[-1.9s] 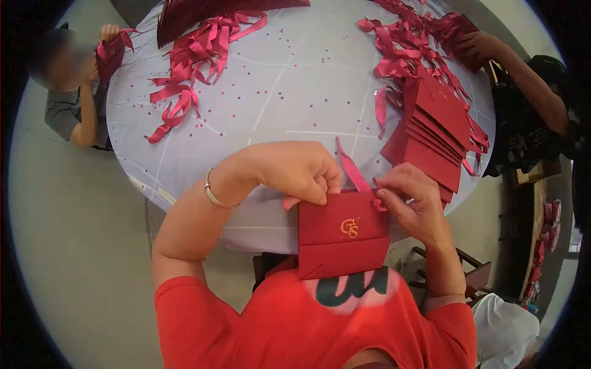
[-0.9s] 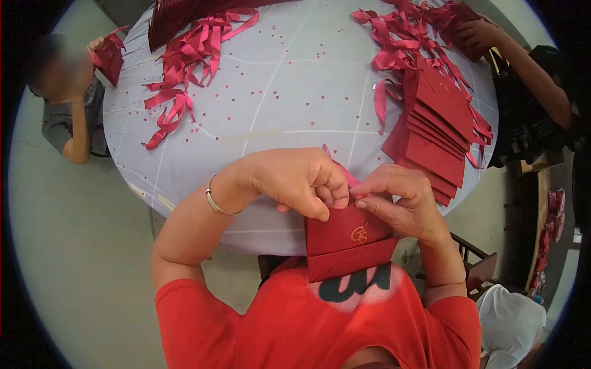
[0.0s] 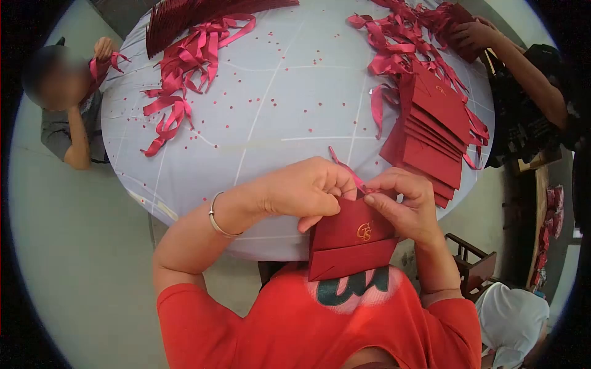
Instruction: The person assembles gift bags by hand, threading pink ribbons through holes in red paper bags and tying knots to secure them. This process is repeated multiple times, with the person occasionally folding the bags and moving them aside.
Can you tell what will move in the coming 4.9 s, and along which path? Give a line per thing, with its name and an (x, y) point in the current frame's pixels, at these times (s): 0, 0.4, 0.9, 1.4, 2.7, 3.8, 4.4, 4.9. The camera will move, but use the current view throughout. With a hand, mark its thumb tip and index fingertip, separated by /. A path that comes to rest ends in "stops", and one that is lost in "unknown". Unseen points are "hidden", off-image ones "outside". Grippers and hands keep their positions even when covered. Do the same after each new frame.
red paper gift bag with gold logo: (353, 238) (355, 241) (351, 232) (349, 232) (354, 242) (374, 242) (361, 237) (358, 238)
pink satin ribbon: (355, 179) (357, 185) (361, 177) (358, 176) (348, 161) (369, 233) (356, 210) (354, 209)
left hand: (334, 213)/(348, 208) (334, 219)/(347, 215) (342, 205)/(334, 200) (339, 189)/(333, 198) (330, 205)/(339, 207) (335, 222)/(343, 205) (330, 214)/(339, 203) (331, 212)/(342, 204)
right hand: (369, 199)/(367, 188) (367, 203)/(365, 191) (386, 195)/(386, 182) (362, 212)/(364, 202) (348, 209)/(353, 205) (348, 161)/(352, 141) (361, 156)/(368, 141) (356, 150)/(357, 140)

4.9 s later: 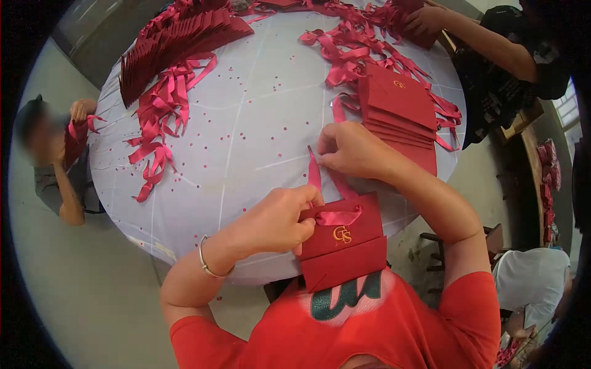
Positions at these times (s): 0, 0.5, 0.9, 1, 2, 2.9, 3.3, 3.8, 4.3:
red paper gift bag with gold logo: (342, 243) (343, 243) (343, 244) (341, 242) (340, 244) (340, 227) (346, 226) (343, 225) (338, 229)
pink satin ribbon: (334, 217) (334, 216) (333, 218) (331, 218) (328, 206) (322, 188) (325, 194) (317, 193) (315, 193)
left hand: (310, 224)/(319, 214) (310, 223)/(321, 214) (312, 227)/(323, 217) (307, 226)/(317, 217) (321, 205)/(328, 198) (318, 210)/(308, 199) (313, 203)/(306, 202) (277, 169)/(262, 171) (278, 177)/(272, 175)
right hand: (324, 162)/(325, 152) (314, 153)/(315, 149) (312, 146)/(316, 147) (310, 146)/(314, 148) (300, 136)/(306, 134) (315, 108)/(313, 105) (343, 136)/(342, 125) (387, 230)/(398, 243) (371, 249)/(366, 263)

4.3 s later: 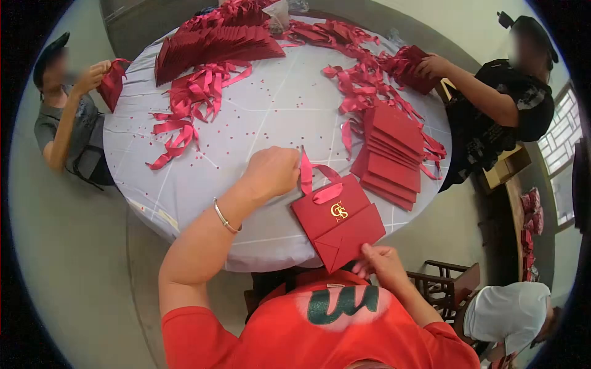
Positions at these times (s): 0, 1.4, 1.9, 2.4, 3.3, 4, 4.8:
red paper gift bag with gold logo: (338, 221) (312, 210) (311, 206) (310, 204) (307, 203) (309, 206) (318, 220)
pink satin ribbon: (322, 189) (299, 147) (308, 147) stops
pink satin ribbon: hidden hidden hidden (360, 99) (342, 133) (402, 77) (350, 139)
left hand: (295, 170)/(289, 168) (310, 182)/(305, 176) (314, 178)/(315, 169) (314, 176)/(313, 166) (324, 180)/(327, 175) (316, 180)/(317, 166) (319, 184)/(328, 175)
right hand: (364, 244)/(357, 260) (358, 199)/(369, 190) (386, 106)/(388, 101) (366, 93)/(371, 95) (328, 179)/(328, 168) (460, 34)/(455, 22) (343, 183)/(343, 177)

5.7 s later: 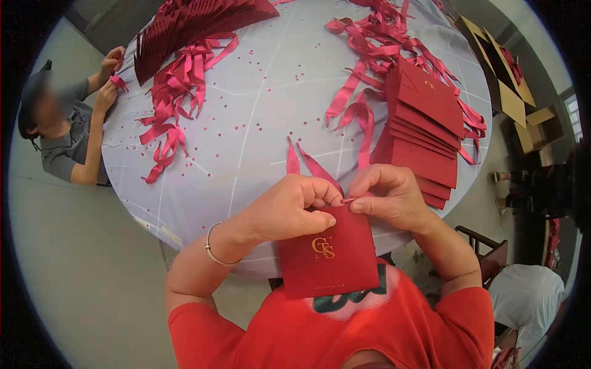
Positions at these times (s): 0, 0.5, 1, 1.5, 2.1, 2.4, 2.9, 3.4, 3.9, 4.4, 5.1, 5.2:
red paper gift bag with gold logo: (328, 249) (329, 254) (336, 256) (338, 263) (327, 248) (327, 249) (327, 250) (326, 251) (330, 257) (325, 258) stops
pink satin ribbon: (317, 168) (317, 172) (314, 171) (315, 178) (307, 169) (306, 170) (307, 171) (306, 172) (310, 176) (305, 173) (311, 176) (312, 178)
pink satin ribbon: (366, 138) (368, 141) (368, 141) (369, 146) (370, 155) (371, 157) (369, 158) (368, 137) (367, 225) (361, 217) (366, 214) (367, 214)
left hand: (331, 221)/(341, 213) (340, 221)/(340, 219) (336, 215)/(342, 211) (337, 232)/(345, 226) (333, 212)/(329, 206) (332, 215)/(332, 206) (333, 218)/(333, 208) (327, 213)/(330, 205) (341, 225)/(338, 209) (336, 219)/(328, 209) (342, 223)/(331, 210) (341, 223)/(331, 210)
right hand: (353, 208)/(355, 198) (350, 214)/(353, 204) (354, 207)/(358, 197) (355, 219)/(358, 209) (361, 216)/(365, 209) (354, 224)/(358, 218) (353, 221)/(359, 216) (343, 212)/(352, 205) (343, 209)/(331, 206) (330, 194)/(327, 177) (299, 155)/(304, 147) (297, 159)/(302, 148)

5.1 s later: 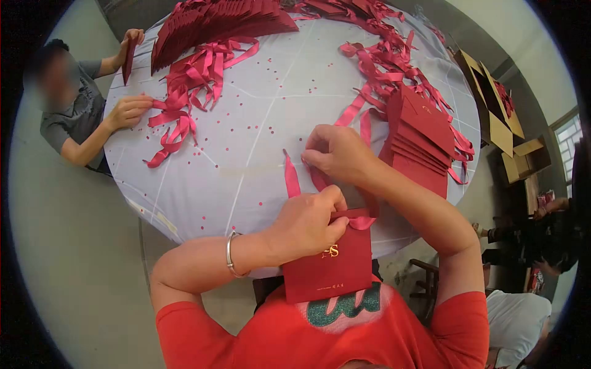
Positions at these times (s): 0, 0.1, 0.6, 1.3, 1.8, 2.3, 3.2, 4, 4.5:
red paper gift bag with gold logo: (327, 257) (327, 258) (327, 256) (327, 256) (327, 257) (327, 257) (328, 258) (332, 248) (337, 245)
pink satin ribbon: (318, 178) (318, 180) (331, 174) (328, 172) (328, 173) (327, 172) (325, 171) (329, 176) (333, 174)
pink satin ribbon: (368, 214) (368, 214) (369, 212) (368, 201) (370, 192) (421, 207) (377, 244) (347, 196) (353, 194)
left hand: (345, 221)/(335, 209) (344, 221)/(335, 209) (343, 219)/(336, 207) (341, 219)/(335, 206) (339, 217)/(335, 207) (339, 216)/(334, 207) (331, 211)/(335, 205) (306, 202)/(317, 195) (307, 217)/(319, 215)
right hand: (309, 157)/(313, 151) (307, 160)/(312, 151) (323, 152)/(328, 141) (348, 147)/(358, 137) (374, 137)/(370, 122) (463, 188)/(470, 175) (385, 239)/(399, 217) (356, 207)/(357, 199) (365, 204)/(366, 197)

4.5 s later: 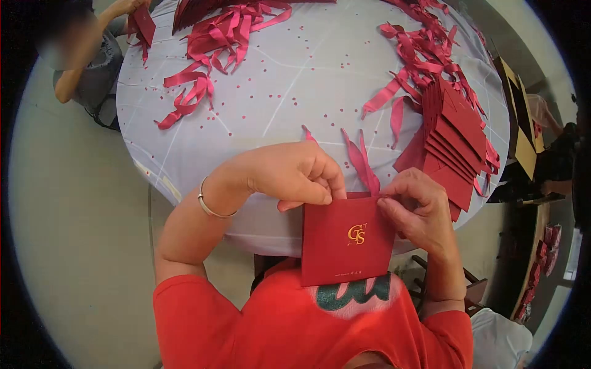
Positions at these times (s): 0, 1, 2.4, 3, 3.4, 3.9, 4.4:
pink satin ribbon: (356, 161) (356, 157) (358, 156) (356, 158) (356, 158) (357, 160) (353, 150)
pink satin ribbon: (374, 187) (370, 187) (371, 176) (371, 178) (371, 179) (372, 178) (364, 149)
left hand: (321, 204)/(334, 204) (333, 217)/(340, 215) (335, 211)/(338, 210) (346, 195)/(334, 203) (345, 192)/(339, 201) (340, 198)/(339, 201) (331, 196)/(335, 198)
right hand: (385, 201)/(387, 194) (380, 200)/(383, 192) (364, 207)/(371, 197) (363, 217)/(366, 205) (355, 217)/(357, 208) (354, 216)/(357, 212) (350, 204)/(356, 195)

